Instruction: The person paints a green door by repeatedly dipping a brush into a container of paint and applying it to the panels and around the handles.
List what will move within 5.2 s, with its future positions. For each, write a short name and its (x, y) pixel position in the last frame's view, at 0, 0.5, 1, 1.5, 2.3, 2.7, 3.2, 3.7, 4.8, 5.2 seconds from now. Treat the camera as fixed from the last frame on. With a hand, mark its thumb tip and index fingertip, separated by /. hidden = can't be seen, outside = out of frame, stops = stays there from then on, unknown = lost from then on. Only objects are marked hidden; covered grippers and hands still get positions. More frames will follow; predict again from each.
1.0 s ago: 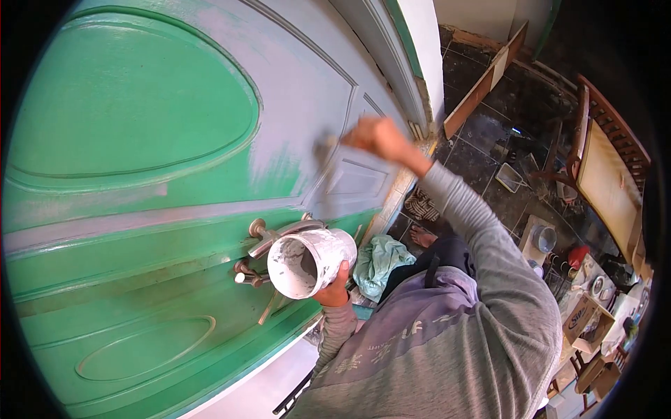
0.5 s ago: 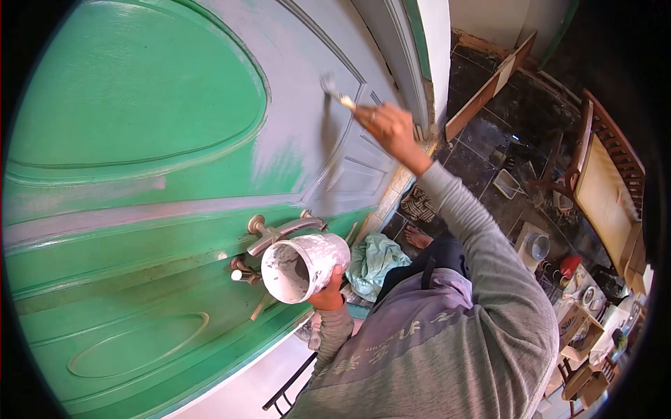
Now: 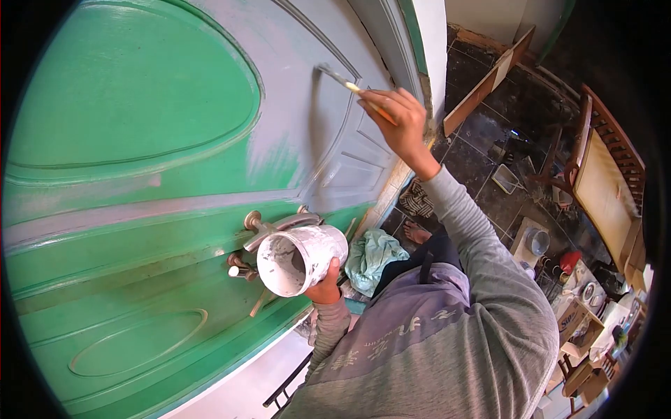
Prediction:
paintbrush with orange handle: (355, 91) (346, 113) (329, 136) (304, 190) (303, 119) (330, 117) (355, 116) (350, 89) (360, 99) (324, 198)
right hand: (364, 104)/(364, 96) (348, 132)/(349, 124) (336, 141)/(334, 134) (311, 198)/(307, 192) (315, 133)/(309, 122) outside (367, 130)/(364, 124) (359, 105)/(354, 95) (361, 115)/(363, 107) (332, 201)/(333, 193)

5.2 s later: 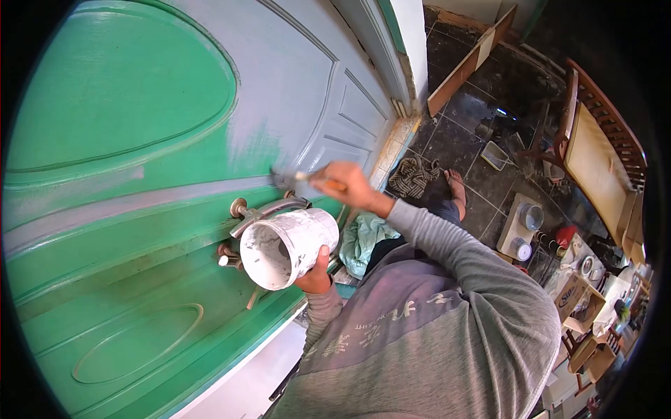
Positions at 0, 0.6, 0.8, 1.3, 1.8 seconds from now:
white plastic paint container: (287, 247) (288, 253) (289, 258) (297, 264) (295, 266)
paintbrush with orange handle: (308, 179) (304, 167) (334, 130) (305, 183) (302, 186)
left hand: (322, 247)/(278, 236) (323, 252)/(279, 242) (325, 257)/(283, 248) (335, 263)/(295, 251) (330, 265)/(291, 253)
right hand: (316, 181)/(316, 174) (311, 173)/(309, 167) (333, 138)/(334, 132) (314, 177)/(313, 172) (301, 189)/(302, 185)

